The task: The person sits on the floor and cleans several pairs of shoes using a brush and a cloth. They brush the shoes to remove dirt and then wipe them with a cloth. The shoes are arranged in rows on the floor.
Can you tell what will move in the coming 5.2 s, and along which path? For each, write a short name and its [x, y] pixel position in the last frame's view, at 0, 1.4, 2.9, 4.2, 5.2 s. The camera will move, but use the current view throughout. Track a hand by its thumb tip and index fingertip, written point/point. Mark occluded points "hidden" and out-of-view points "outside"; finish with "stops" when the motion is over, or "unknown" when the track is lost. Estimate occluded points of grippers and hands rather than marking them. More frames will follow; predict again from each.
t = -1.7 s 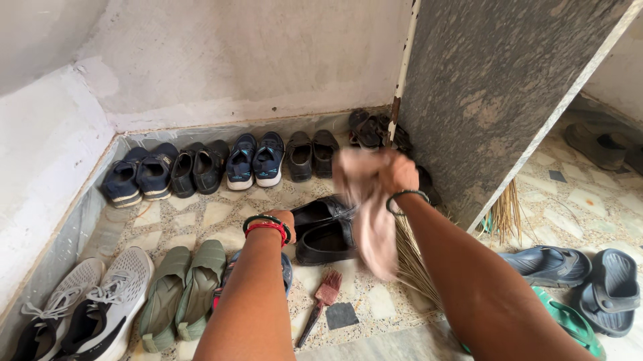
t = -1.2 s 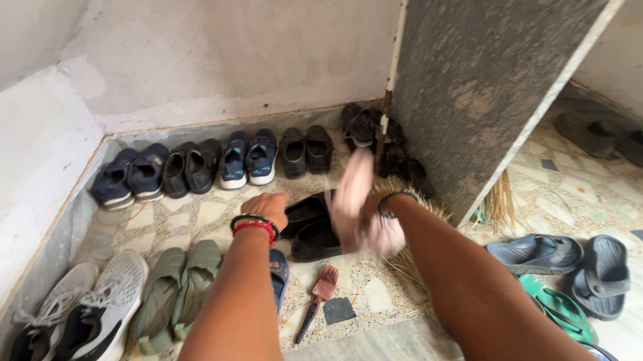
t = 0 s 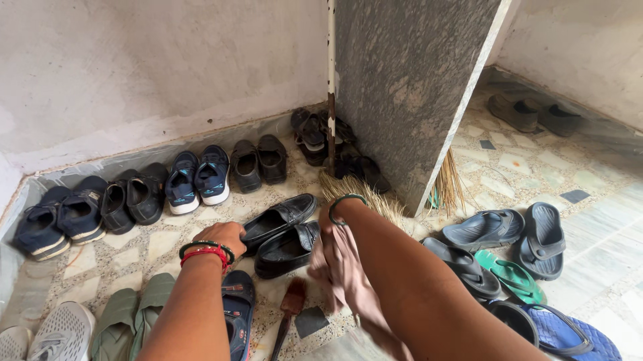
pink cloth: [344, 276] [280, 140] [320, 247] [278, 127] [287, 159]
left hand: [239, 248]/[242, 232] [234, 233]/[244, 219] [250, 202]/[241, 176] [239, 199]/[229, 153] [240, 199]/[235, 175]
right hand: [327, 225]/[332, 220] [299, 148]/[304, 128] [306, 180]/[311, 182] [302, 160]/[301, 155] [312, 178]/[310, 179]

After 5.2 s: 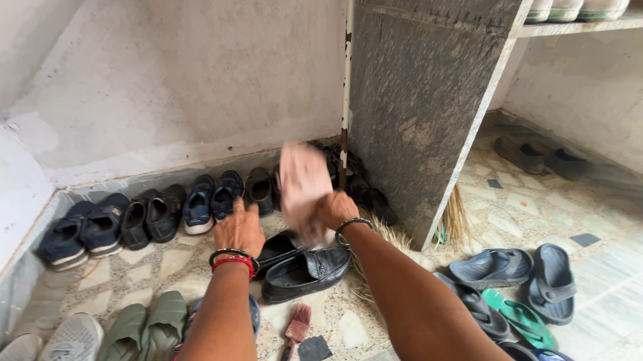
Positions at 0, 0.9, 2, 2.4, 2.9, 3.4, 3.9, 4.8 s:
pink cloth: [303, 191] [262, 231] [284, 226] [297, 251] [366, 290] stops
black leather loafer: [278, 250] [278, 250] [278, 250] [278, 250] [278, 250] [278, 250] [252, 200] [219, 203]
black leather loafer: [306, 274] [306, 274] [306, 274] [306, 274] [306, 274] [306, 274] [283, 231] [269, 226]
left hand: [255, 225]/[251, 202] [260, 216]/[223, 214] [267, 202]/[253, 201] [266, 197]/[264, 197] [243, 225]/[246, 225] [231, 263]/[229, 263] [264, 262]/[256, 263] [257, 263]/[249, 262]
right hand: [323, 209]/[322, 210] [297, 214]/[299, 200] [285, 234]/[287, 197] [286, 228]/[299, 223] [330, 259]/[332, 252] [297, 289]/[294, 289] [258, 288]/[259, 283] [270, 283]/[274, 281]

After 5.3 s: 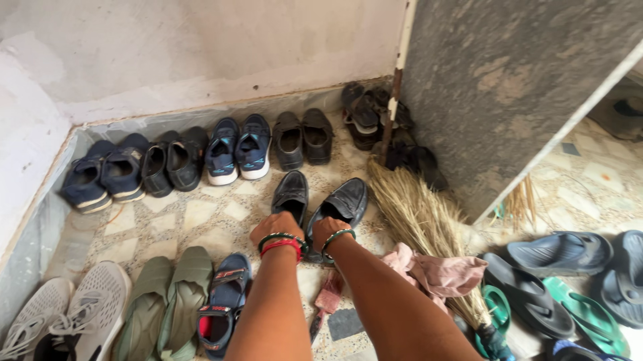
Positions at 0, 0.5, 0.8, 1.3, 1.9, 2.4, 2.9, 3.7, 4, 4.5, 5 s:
black leather loafer: [289, 203] [308, 208] [302, 203] [301, 196] [300, 193] [302, 192] [302, 200] [162, 279] [111, 289] outside outside
black leather loafer: [337, 213] [356, 213] [348, 209] [345, 203] [343, 199] [349, 191] [354, 202] [237, 273] [181, 272] [26, 278] outside
left hand: [291, 228]/[288, 226] [294, 251]/[289, 245] [295, 252]/[283, 243] [302, 258]/[291, 254] [292, 243]/[284, 242] [294, 246]/[289, 242] [299, 241]/[292, 234] [218, 242]/[210, 234] [188, 246]/[184, 235] [122, 250]/[107, 232] [85, 248]/[63, 239]
right hand: [321, 238]/[323, 231] [324, 241]/[329, 235] [320, 244]/[327, 233] [314, 251]/[324, 235] [314, 241]/[321, 237] [319, 245]/[323, 242] [320, 239]/[334, 231] [260, 235]/[268, 236] [244, 237]/[256, 220] [223, 231]/[229, 209] [166, 219]/[167, 198]

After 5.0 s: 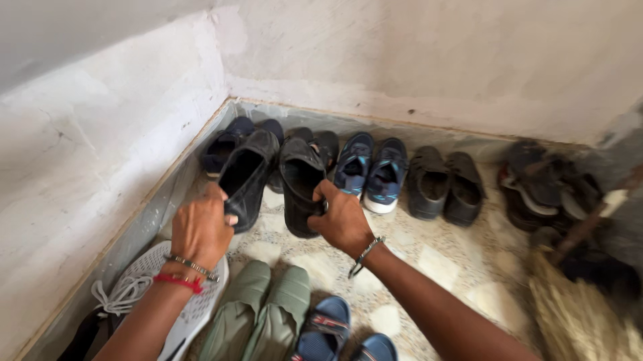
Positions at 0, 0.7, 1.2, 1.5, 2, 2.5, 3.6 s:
black leather loafer: [246, 175] [241, 114] [241, 118] [239, 125] [237, 109] [239, 109] [236, 207]
black leather loafer: [302, 185] [272, 114] [272, 122] [268, 126] [270, 112] [276, 115] [276, 185]
left hand: [232, 214]/[219, 199] [238, 134]/[231, 118] [242, 153]/[242, 121] [247, 157]/[248, 150] [242, 146]/[241, 128] [233, 146]/[236, 130] [283, 203]/[283, 197]
right hand: [313, 220]/[321, 199] [279, 141]/[284, 122] [275, 169]/[269, 133] [276, 160]/[267, 138] [277, 138]/[273, 129] [278, 151]/[266, 130] [318, 189]/[307, 184]

